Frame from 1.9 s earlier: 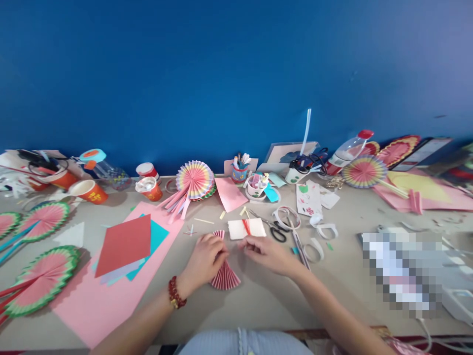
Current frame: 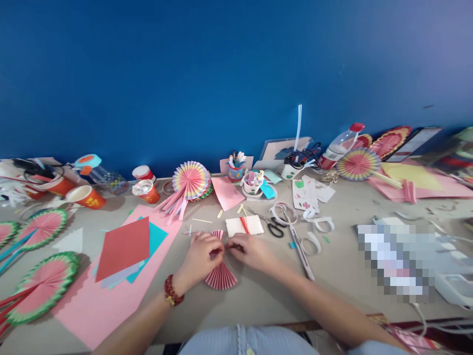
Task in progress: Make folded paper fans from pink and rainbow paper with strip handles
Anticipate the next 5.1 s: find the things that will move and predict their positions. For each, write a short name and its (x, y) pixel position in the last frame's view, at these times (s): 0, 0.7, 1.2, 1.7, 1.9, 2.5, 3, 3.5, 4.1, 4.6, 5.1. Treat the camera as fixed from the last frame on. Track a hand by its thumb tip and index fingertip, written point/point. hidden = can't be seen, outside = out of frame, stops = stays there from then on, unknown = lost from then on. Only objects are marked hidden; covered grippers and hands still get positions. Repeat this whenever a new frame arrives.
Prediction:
left hand: (221, 251)/(223, 256) (221, 249)/(223, 253) (221, 249)/(224, 255) (221, 249)/(224, 255) (221, 250)/(223, 257) (212, 254)/(218, 260) (211, 254)/(215, 262) (218, 256)/(220, 262) (227, 252)/(227, 253) stops
right hand: (233, 252)/(227, 254) (227, 253)/(223, 254) (231, 253)/(228, 254) (239, 249)/(235, 251) (241, 251)/(238, 253) (241, 254)/(237, 257) (240, 255)/(237, 259) (242, 259)/(239, 260) (248, 262)/(243, 262) (243, 266)/(237, 265) (239, 248)/(233, 241)

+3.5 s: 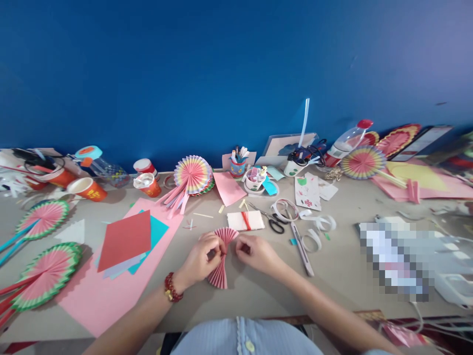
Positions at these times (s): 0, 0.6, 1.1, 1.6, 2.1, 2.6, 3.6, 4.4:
left hand: (219, 251)/(221, 256) (227, 246)/(228, 248) (228, 246)/(231, 248) (229, 246)/(230, 248) (229, 246)/(229, 249) (228, 247)/(229, 252) (231, 246)/(232, 250) (223, 245)/(227, 247)
right hand: (243, 254)/(240, 255) (248, 257)/(244, 257) (243, 260)/(237, 260) (240, 243)/(234, 236) (242, 250)/(234, 247) (241, 244)/(234, 243) (236, 251)/(231, 245) (236, 249)/(235, 252)

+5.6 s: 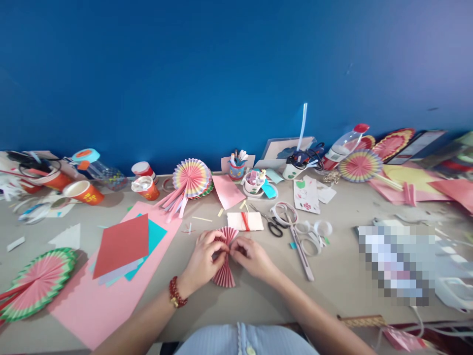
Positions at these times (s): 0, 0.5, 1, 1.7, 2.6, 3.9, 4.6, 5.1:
left hand: (222, 251)/(228, 252) (225, 249)/(229, 249) (225, 250)/(229, 251) (224, 247)/(228, 249) (221, 246)/(224, 250) (221, 248)/(222, 252) (209, 246)/(213, 251) (224, 253)/(224, 260)

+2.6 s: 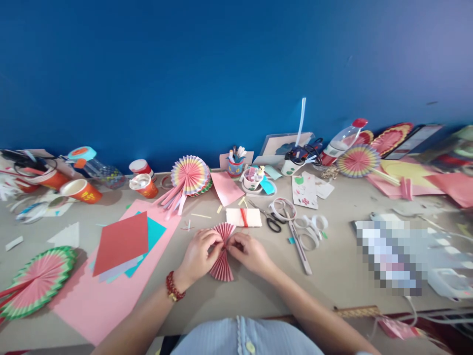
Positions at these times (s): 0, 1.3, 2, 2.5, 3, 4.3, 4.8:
black-handled scissors: (270, 220) (270, 220) (270, 220) (270, 220) (272, 221) (263, 265) (246, 281)
left hand: (221, 242)/(224, 246) (220, 244)/(221, 247) (208, 242)/(213, 247) (223, 249)/(223, 256) (224, 242)/(223, 247) (220, 248)/(221, 254) (220, 245)/(220, 250)
right hand: (231, 248)/(230, 251) (234, 242)/(234, 247) (238, 246)/(238, 251) (231, 241)/(229, 245) (277, 223)/(274, 221) (255, 268)/(265, 272) (247, 276)/(254, 295)

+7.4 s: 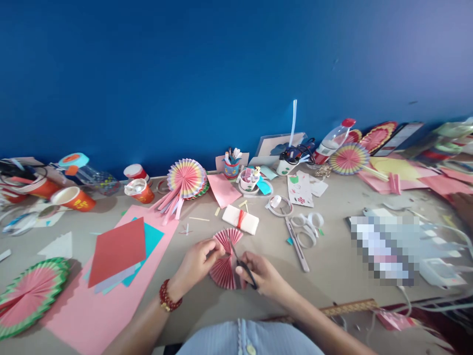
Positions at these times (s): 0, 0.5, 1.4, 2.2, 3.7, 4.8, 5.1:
pink pleated paper fan: (226, 258) (230, 262) (230, 262) (230, 262) (227, 252) (218, 265) (215, 268)
black-handled scissors: (241, 264) (272, 258) (268, 255) (294, 230) (294, 234) stops
white card wound with red thread: (240, 220) (240, 220) (258, 213) (273, 208) stops
thin white tape roll: (279, 206) (279, 206) (279, 206) hidden hidden (298, 203) (302, 209)
left hand: (221, 249)/(223, 256) (243, 236)/(234, 249) (252, 209)/(267, 209) (263, 214)/(264, 203) (226, 240)/(229, 230) (228, 245)/(230, 243) (223, 236)/(228, 247)
right hand: (234, 265)/(246, 271) (276, 264)/(283, 265) (272, 261)/(267, 251) (296, 230)/(293, 226) (235, 254)/(225, 251) (300, 209)/(290, 204) (299, 206)/(296, 207)

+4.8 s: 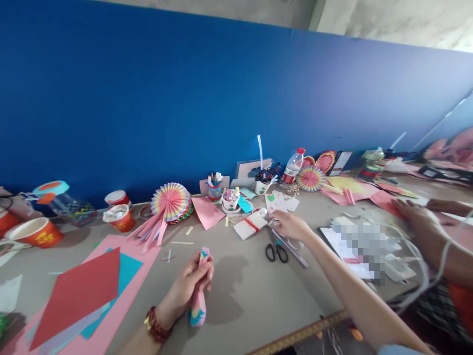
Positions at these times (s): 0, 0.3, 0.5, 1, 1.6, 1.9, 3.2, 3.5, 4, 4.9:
pink pleated paper fan: (200, 287) (197, 291) (196, 292) (192, 287) (192, 276) (192, 279) (198, 277) (177, 258) (199, 281) (203, 307)
thin white tape roll: (275, 219) (279, 224) (293, 210) (221, 250) (212, 250) (214, 253) (214, 251) (226, 231) (217, 254) (223, 251)
left hand: (211, 263)/(213, 263) (205, 254)/(212, 268) (205, 255)/(208, 270) (202, 261)/(207, 260) (198, 255)/(196, 260) (202, 255)/(198, 258) (203, 259)/(197, 271) (183, 243)/(179, 249) (207, 260)/(208, 259) (208, 280)/(219, 287)
right hand: (277, 224)/(269, 220) (275, 220)/(273, 222) (281, 205)/(292, 206) (233, 235)/(237, 249) (223, 259)/(225, 259) (222, 261)/(222, 259) (221, 253)/(222, 261) (231, 241)/(231, 246) (221, 252)/(224, 257) (217, 268)/(219, 272)

